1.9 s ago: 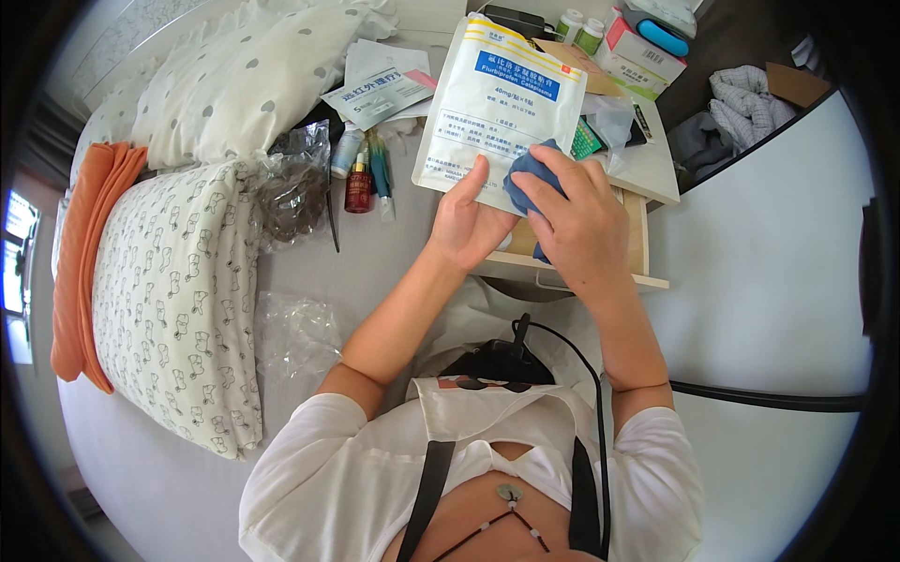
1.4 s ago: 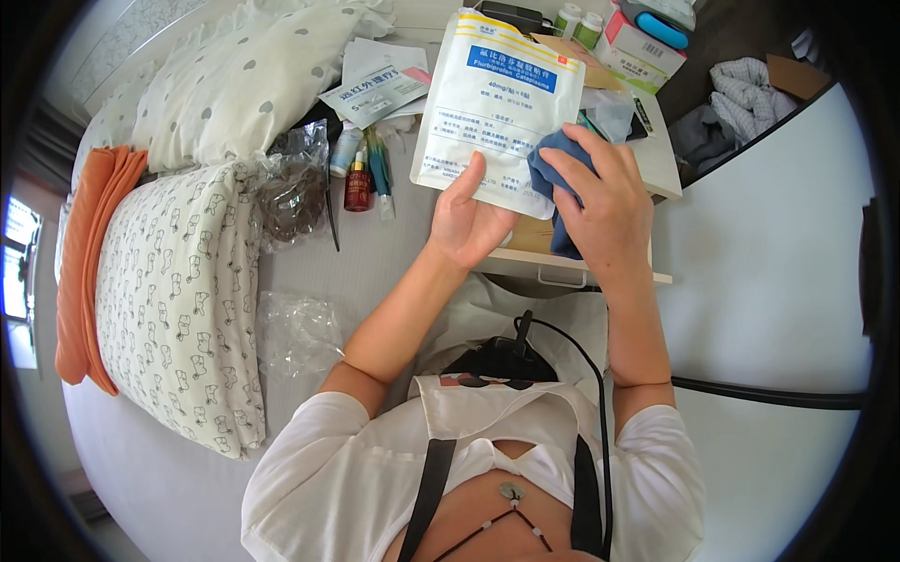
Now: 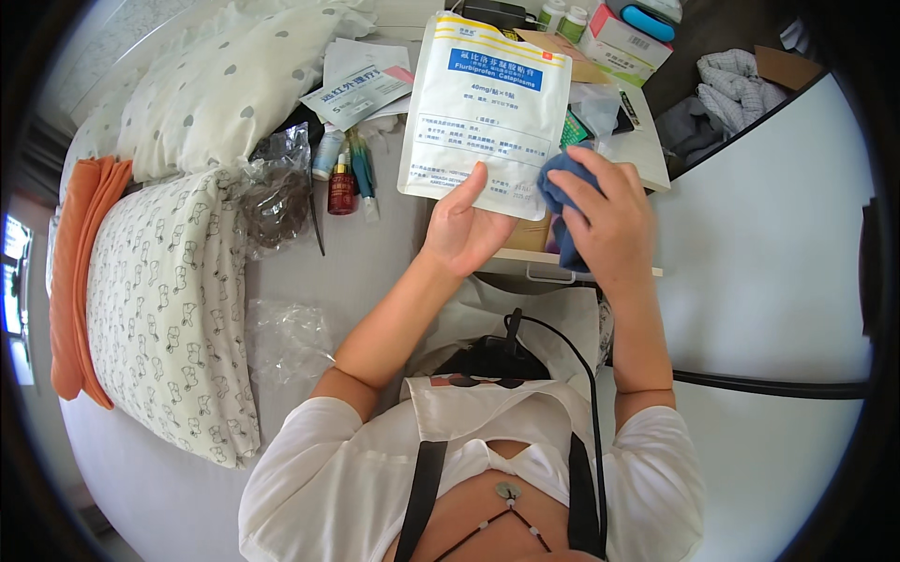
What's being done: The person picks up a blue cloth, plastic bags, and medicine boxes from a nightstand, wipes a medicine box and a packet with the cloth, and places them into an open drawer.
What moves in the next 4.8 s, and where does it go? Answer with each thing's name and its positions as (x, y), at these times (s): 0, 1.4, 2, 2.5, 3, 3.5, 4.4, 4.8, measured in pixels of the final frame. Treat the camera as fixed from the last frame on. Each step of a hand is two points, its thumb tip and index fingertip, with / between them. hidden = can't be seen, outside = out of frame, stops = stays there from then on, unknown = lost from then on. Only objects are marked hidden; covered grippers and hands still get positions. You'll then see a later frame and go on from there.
blue cloth: (565, 190) (533, 196) (547, 194) (533, 205) (563, 205) (527, 201) (555, 197) (560, 198)
right hand: (571, 210)/(561, 183) (543, 223)/(534, 195) (557, 219)/(552, 186) (545, 230)/(538, 197) (572, 222)/(569, 189) (533, 236)/(528, 201) (559, 222)/(553, 190) (566, 220)/(562, 185)

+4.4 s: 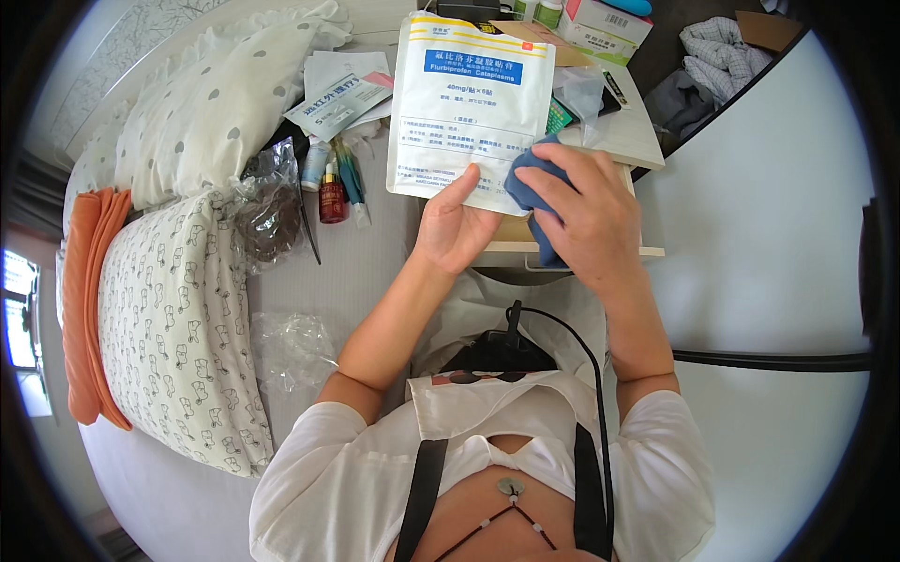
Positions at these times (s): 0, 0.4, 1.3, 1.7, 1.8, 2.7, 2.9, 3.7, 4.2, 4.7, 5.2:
white medicine pouch with yellow stripe: (471, 112) (470, 112) (494, 114) (499, 115) (499, 115) (516, 128) (519, 136) (535, 147) (522, 141) (516, 131) (500, 129)
blue cloth: (537, 184) (544, 185) (532, 177) (547, 178) (553, 176) (592, 240) (584, 249) (603, 237) (600, 233) (612, 204) (535, 187)
left hand: (473, 166)/(488, 134) (472, 166)/(487, 136) (462, 155)/(506, 133) unknown
right hand: (545, 209)/(534, 177) (553, 207)/(543, 171) (542, 202)/(528, 172) (556, 189)/(543, 161) (559, 187)/(546, 158) (589, 175)/(573, 178) (583, 173)/(563, 172) (588, 173)/(577, 171) (588, 169)/(578, 168) (644, 144)/(633, 147) (524, 187)/(530, 159)

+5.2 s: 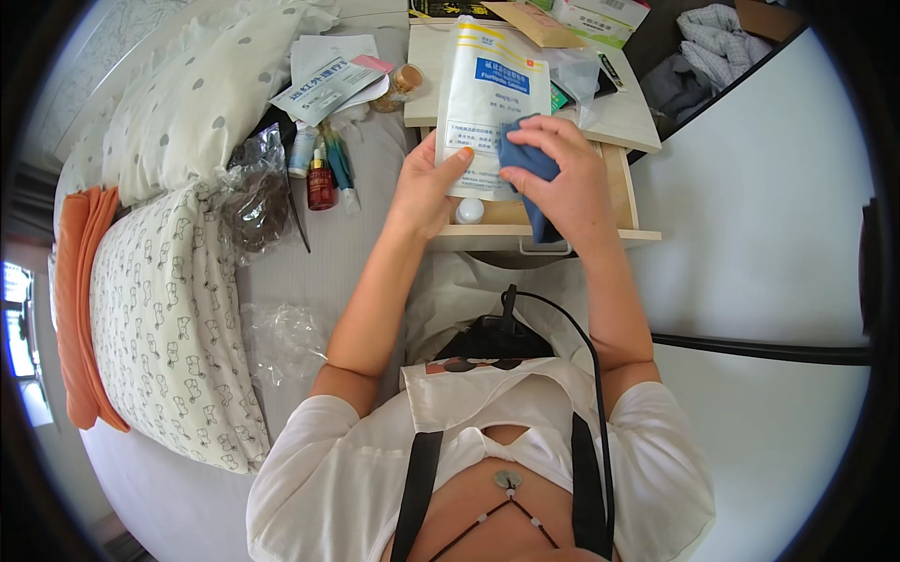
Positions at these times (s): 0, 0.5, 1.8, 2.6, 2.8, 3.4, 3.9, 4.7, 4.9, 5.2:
white medicine pouch with yellow stripe: (492, 110) (503, 109) (566, 179) (543, 160) (544, 160) (543, 165) (555, 178) (570, 165) (576, 199) (572, 216)
blue cloth: (530, 169) (592, 216) (601, 274) (585, 254) (585, 254) (581, 255) (587, 266) (577, 263) stops
silver patch packet with blue lettering: (325, 90) (325, 90) (325, 90) (325, 90) (324, 89) (334, 87) (463, 132) (493, 111) (541, 137) (561, 148)
left hand: (470, 149)/(476, 130) (462, 143)/(467, 120) (498, 168)/(501, 156) (324, 132)/(307, 109) (310, 130)/(308, 113) (283, 129)/(295, 120) (423, 133)/(398, 92) (450, 137)/(440, 138) (504, 178)/(484, 170) (524, 197)/(509, 184)
right hand: (518, 169)/(525, 140) (586, 168)/(586, 164) (605, 206)/(594, 196) (588, 181)/(575, 170) (588, 183)/(575, 171) (586, 187)/(573, 176) (593, 197)/(580, 185) (596, 191)/(580, 180) (597, 191)/(581, 180) (596, 194)/(585, 195)

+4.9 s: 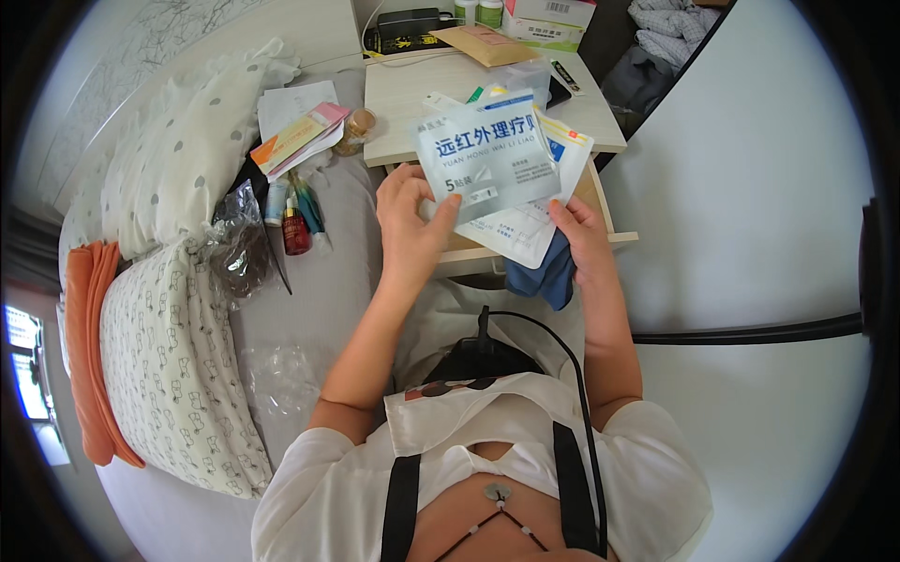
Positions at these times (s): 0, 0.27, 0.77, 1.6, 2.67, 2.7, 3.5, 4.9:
white medicine pouch with yellow stripe: (534, 214) (535, 231) (526, 239) (504, 189) (483, 157) (485, 150) (428, 76) (405, 47)
blue cloth: (543, 275) (544, 277) (576, 287) (563, 273) (539, 248) (538, 245) (342, 151) (306, 131)
silver patch packet with blue lettering: (487, 159) (512, 165) (501, 214) (505, 197) (478, 166) (480, 158) (466, 61) (413, 42)
left hand: (456, 205)/(436, 200) (479, 220)/(461, 210) (451, 202)/(446, 197) (476, 211)/(468, 194) (431, 182)/(431, 163) (430, 181)/(430, 159) (313, 146)/(315, 120) (284, 142)/(277, 125)
right hand: (554, 202)/(539, 193) (555, 205)/(546, 207) (552, 230)/(544, 227) (557, 203)/(545, 199) (532, 166)/(519, 163) (533, 163)/(521, 160) (503, 83)/(498, 84) (432, 55)/(428, 51)

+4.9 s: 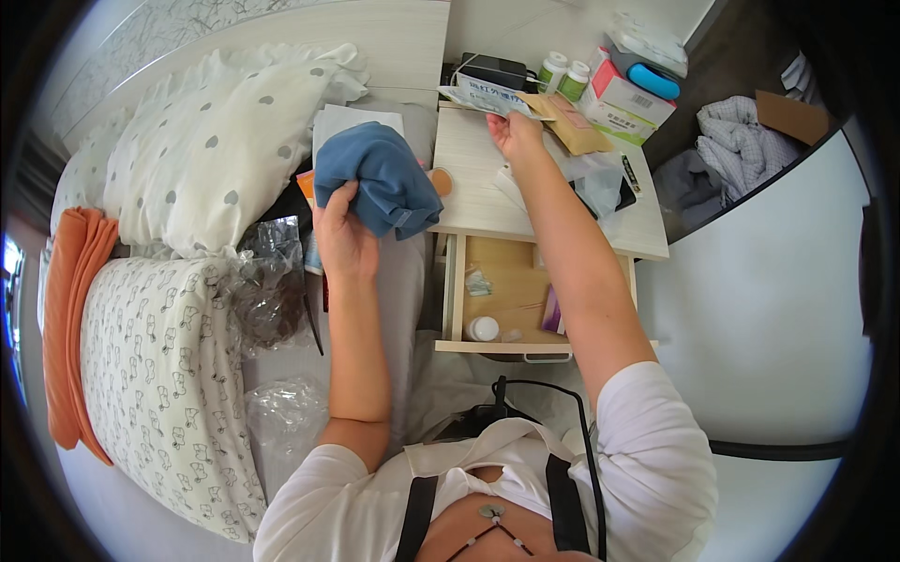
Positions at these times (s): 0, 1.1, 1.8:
white medicine pouch with yellow stripe: (485, 98) (484, 137) (484, 137)
blue cloth: (377, 177) (405, 182) (624, 277)
silver patch packet with blue lettering: (495, 96) (497, 125) (497, 125)
left hand: (350, 185)/(343, 157) (387, 175)/(366, 146) (522, 253)/(536, 234)
right hand: (507, 114)/(503, 107) (590, 207)/(586, 188) (629, 281)/(637, 262)

